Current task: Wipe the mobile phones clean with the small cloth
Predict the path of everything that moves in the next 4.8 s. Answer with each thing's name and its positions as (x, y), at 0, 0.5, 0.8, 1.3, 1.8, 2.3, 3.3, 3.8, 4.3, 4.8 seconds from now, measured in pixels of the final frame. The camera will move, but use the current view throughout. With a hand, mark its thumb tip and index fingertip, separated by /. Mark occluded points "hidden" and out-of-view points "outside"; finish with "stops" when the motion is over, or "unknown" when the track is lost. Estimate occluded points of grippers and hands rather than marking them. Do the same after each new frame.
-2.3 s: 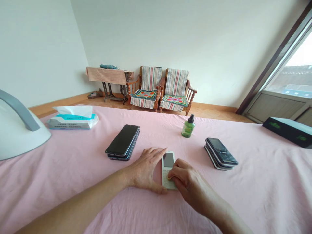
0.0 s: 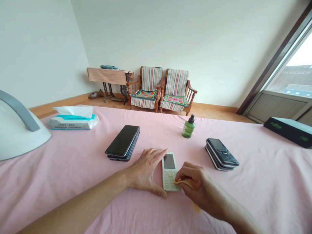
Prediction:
small orange cloth: (191, 194) (189, 199) (189, 199) (186, 199) (186, 202) (182, 208) (194, 206) (186, 202) (188, 213) (193, 194)
right hand: (185, 184)/(176, 188) (187, 191)/(177, 195) (186, 191)/(176, 195) (182, 191)/(172, 196) (180, 188)/(172, 195) (178, 190)/(170, 200) (185, 187)/(177, 193) (179, 182)/(174, 189) (181, 194)/(173, 203) (186, 177)/(179, 181)

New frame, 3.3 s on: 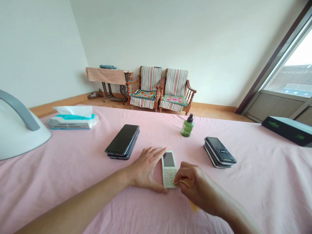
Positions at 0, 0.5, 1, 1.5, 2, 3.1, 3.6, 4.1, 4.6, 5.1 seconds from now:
white keypad phone with green edge: (169, 169) (169, 169) (169, 169) (169, 169) (167, 160) (166, 160) (166, 160) (167, 161) (166, 161) (169, 162)
small orange cloth: (192, 202) (185, 198) (186, 208) (192, 190) (191, 196) (172, 178) (169, 178) (183, 196) (183, 195) (178, 195)
left hand: (166, 194)/(169, 150) (167, 193)/(170, 150) (166, 193)/(170, 149) (166, 195)/(170, 146) (164, 185)/(166, 141) (163, 181)/(164, 140) (163, 181)/(165, 141) (164, 183)/(165, 141) (164, 183)/(165, 142) (168, 180)/(169, 148)
right hand: (184, 184)/(176, 190) (178, 179)/(173, 186) (180, 191)/(173, 199) (184, 174)/(178, 178) (186, 190)/(178, 196) (179, 178)/(175, 184) (174, 177)/(172, 185) (177, 178)/(172, 184) (178, 177)/(172, 183) (172, 180)/(168, 188)

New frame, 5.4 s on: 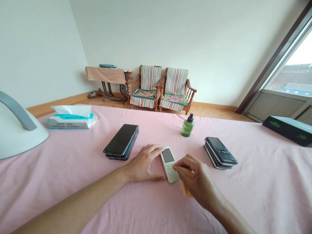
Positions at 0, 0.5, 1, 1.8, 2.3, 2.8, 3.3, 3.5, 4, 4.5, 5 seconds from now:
white keypad phone with green edge: (170, 164) (169, 164) (168, 165) (165, 161) (162, 155) (161, 159) (160, 160) (162, 160) (162, 160) (161, 161) (164, 162)
small orange cloth: (186, 185) (186, 188) (186, 189) (182, 188) (180, 180) (175, 159) (172, 160) (172, 160) (172, 160) (171, 160) (175, 159)
left hand: (166, 180)/(168, 149) (168, 181)/(171, 161) (165, 191)/(172, 161) (161, 176)/(167, 166) (157, 161)/(151, 170) (157, 168)/(154, 175) (156, 166)/(154, 174) (157, 167)/(154, 174) (158, 167)/(154, 175) (158, 166)/(154, 174) (161, 170)/(156, 178)
right hand: (178, 170)/(175, 174) (177, 168)/(174, 172) (175, 169)/(173, 174) (171, 166)/(170, 169) (173, 158)/(172, 165) (170, 145)/(166, 147) (169, 147)/(164, 149) (170, 147)/(165, 149) (171, 146)/(165, 147) (169, 148)/(164, 149) (174, 146)/(169, 145)

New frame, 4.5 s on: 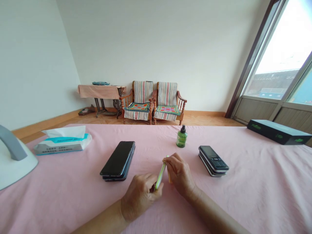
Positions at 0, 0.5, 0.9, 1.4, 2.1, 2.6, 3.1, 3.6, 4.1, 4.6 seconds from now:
small orange cloth: (170, 174) (173, 173) (168, 189) (168, 187) (181, 177) (171, 192) (176, 187) (174, 186) (171, 190) (175, 184)
right hand: (167, 162)/(162, 163) (171, 160)/(166, 159) (165, 172)/(160, 172) (166, 171)/(160, 171) (178, 161)/(173, 162) (168, 172)/(162, 175) (174, 169)/(169, 170) (174, 169)/(169, 171) (173, 171)/(167, 171) (175, 168)/(170, 169)

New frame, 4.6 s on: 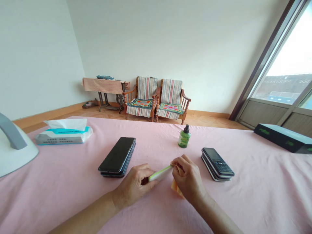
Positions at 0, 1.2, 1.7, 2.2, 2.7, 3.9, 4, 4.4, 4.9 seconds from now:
white keypad phone with green edge: (162, 172) (162, 173) (165, 171) (166, 171) (165, 171) (165, 171) (165, 171) (163, 165) (163, 169)
small orange cloth: (175, 187) (171, 192) (155, 200) (154, 199) (160, 197) (184, 184) (185, 183) (186, 178) (176, 188)
left hand: (158, 180)/(153, 187) (158, 180)/(154, 184) (157, 179)/(149, 187) (157, 180)/(150, 187) (158, 179)/(149, 188) (157, 178)/(150, 185) (157, 177)/(150, 184) (157, 172)/(153, 179) (160, 174)/(163, 165)
right hand: (176, 170)/(171, 170) (173, 172)/(167, 173) (157, 180)/(151, 184) (157, 180)/(150, 183) (159, 179)/(152, 183) (181, 165)/(179, 165) (179, 166)/(178, 169) (178, 163)/(177, 162) (172, 170)/(167, 171)

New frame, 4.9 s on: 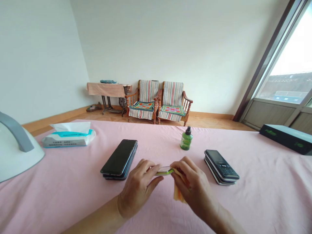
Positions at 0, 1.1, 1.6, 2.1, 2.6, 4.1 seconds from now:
small orange cloth: (178, 191) (168, 194) (164, 200) (167, 196) (177, 187) (182, 186)
left hand: (162, 176)/(164, 167) (161, 177)/(165, 169) (160, 176)/(165, 168) (160, 176)/(165, 168) (161, 176)/(164, 168) (156, 180)/(152, 187)
right hand: (173, 172)/(169, 173) (170, 178)/(161, 178) (167, 181)/(160, 183) (169, 178)/(162, 180) (176, 168)/(173, 169) (182, 165)/(178, 165)

